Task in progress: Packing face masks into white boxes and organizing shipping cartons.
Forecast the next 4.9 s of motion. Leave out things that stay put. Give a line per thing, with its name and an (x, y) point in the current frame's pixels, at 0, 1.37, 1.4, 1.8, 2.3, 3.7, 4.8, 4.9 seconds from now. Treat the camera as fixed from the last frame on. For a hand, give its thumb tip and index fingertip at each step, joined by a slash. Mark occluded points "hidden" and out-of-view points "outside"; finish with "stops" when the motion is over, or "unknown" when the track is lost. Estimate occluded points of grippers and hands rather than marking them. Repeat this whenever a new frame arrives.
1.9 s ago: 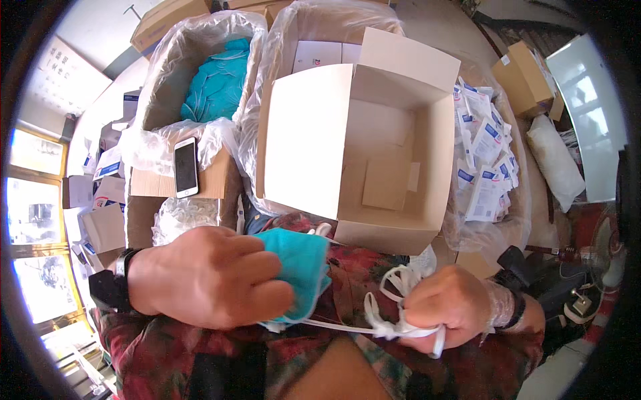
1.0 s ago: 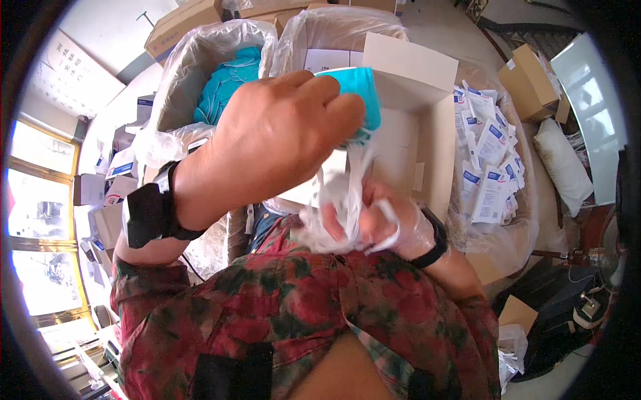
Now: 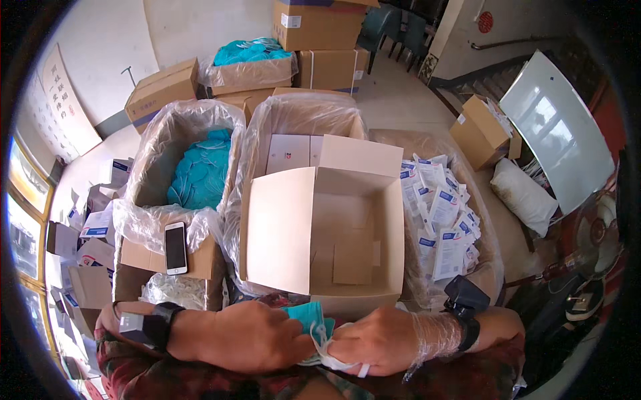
bundle of white elastic straps: (338, 354) (390, 265) (390, 262) (335, 240) (300, 263) (183, 268) hidden hidden
empty open white box: (335, 230) (335, 230) (335, 230) (335, 230) (335, 230) (335, 230) (105, 176) (42, 204)
left hand: (288, 352)/(290, 343) (186, 179)/(172, 183) (188, 182)/(176, 184) (298, 258)/(287, 210) (285, 264)/(294, 239) (188, 288)/(179, 273) (112, 242)/(113, 236) (59, 259)/(62, 253)
right hand: (344, 368)/(334, 353) (407, 255)/(404, 232) (406, 253)/(404, 231) (339, 224)/(333, 220) (305, 295)/(294, 264) (341, 298)/(334, 276) (312, 283)/(300, 271) (318, 278)/(309, 268)

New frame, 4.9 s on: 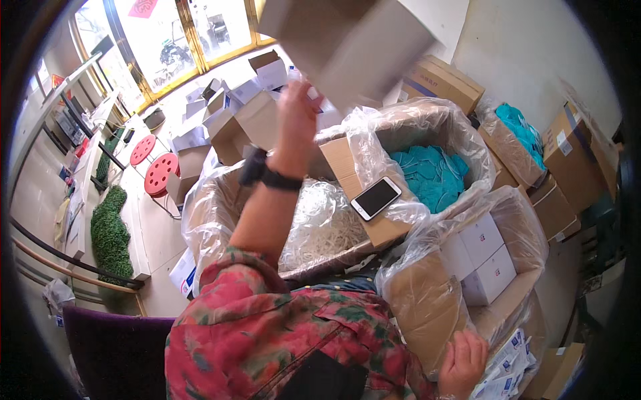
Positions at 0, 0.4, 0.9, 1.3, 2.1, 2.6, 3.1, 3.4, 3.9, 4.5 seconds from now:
empty open white box: (346, 42) (262, 81) hidden hidden hidden hidden hidden hidden hidden hidden
full white box with ZD logo: (456, 258) (456, 258) (456, 258) (456, 258) (439, 275) (455, 276) (522, 268) (469, 309) (453, 312) (454, 317)
left hand: (304, 83)/(312, 85) (353, 134)/(355, 136) (441, 265)/(439, 265) (460, 254)/(458, 255) (441, 255)/(438, 254) (454, 263)/(447, 262) (493, 291)/(497, 270) (449, 349)/(468, 343) (446, 308)/(473, 282) (452, 352)/(473, 347)
right hand: (454, 342)/(461, 332) (442, 346)/(446, 340) (460, 344)/(461, 345) (481, 290)/(478, 294) (439, 296)/(438, 298) (457, 295)/(451, 300) (535, 293)/(533, 292) (499, 298)/(508, 284) (450, 357)/(461, 351) (462, 350)/(468, 340)

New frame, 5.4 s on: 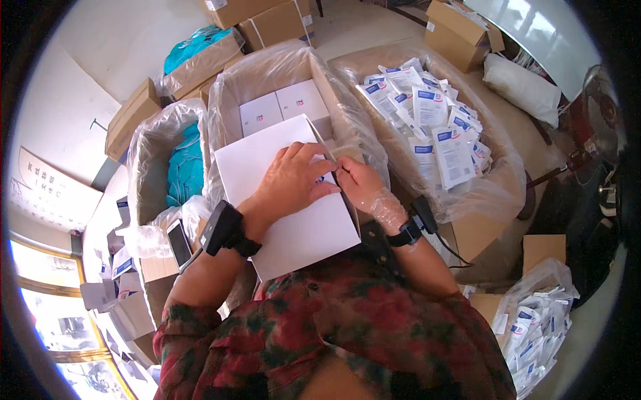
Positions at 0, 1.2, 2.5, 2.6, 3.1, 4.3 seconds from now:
full white box with ZD logo: (288, 197) (281, 201) (287, 193) (287, 193) (284, 190) (279, 170)
left hand: (330, 190)/(330, 167) (175, 243)/(173, 228) (254, 217)/(242, 198) (254, 217)/(242, 197) (255, 216)/(242, 196) (245, 173)/(237, 163)
right hand: (339, 171)/(336, 168) (345, 172)/(342, 164) (306, 120)/(303, 99) (302, 111)/(300, 92) (268, 129)/(268, 111) (303, 220)/(298, 199)

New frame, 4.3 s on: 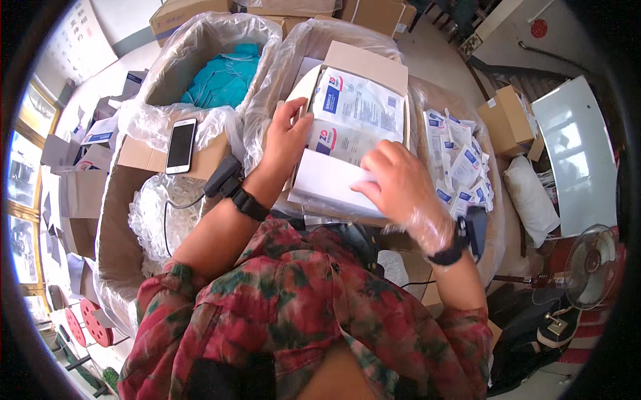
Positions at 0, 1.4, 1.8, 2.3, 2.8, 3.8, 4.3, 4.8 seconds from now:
full white box with ZD logo: (353, 135) (348, 155) stops
white and blue mask packet: (360, 103) (360, 103) (360, 103) (356, 122) (375, 97) (380, 174) (396, 183) (388, 149)
left hand: (308, 116)/(303, 102) (307, 154)/(297, 120) (317, 186)/(313, 131) (316, 188)/(313, 142) (314, 118)/(297, 83) (331, 140)/(324, 149) (325, 133)/(321, 145) (330, 128)/(324, 135)
right hand: (357, 191)/(365, 171) (320, 238)/(326, 230) (358, 157)/(367, 143) (352, 123)/(363, 100) (381, 124)/(394, 94) (341, 166)/(351, 161) (343, 172)/(348, 168) (368, 162)/(377, 132)

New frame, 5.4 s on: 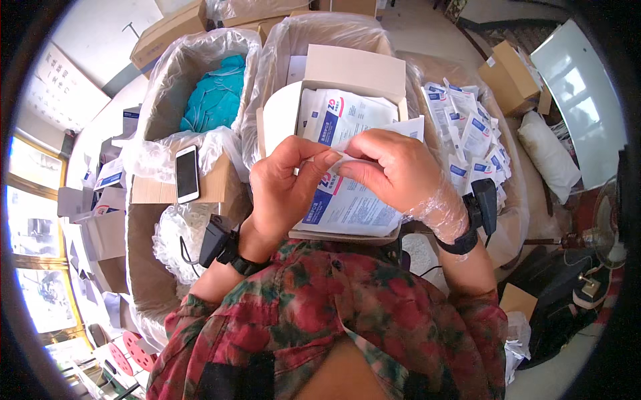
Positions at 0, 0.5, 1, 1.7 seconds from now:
white and blue mask packet: (366, 168) (364, 165) (358, 165) (354, 198)
left hand: (330, 156)/(323, 155) (328, 154)/(321, 157) (314, 133)/(306, 146) (334, 166)/(331, 162)
right hand: (344, 170)/(363, 158) (327, 180)/(341, 169) (325, 218)/(328, 209) (351, 175)/(354, 151)

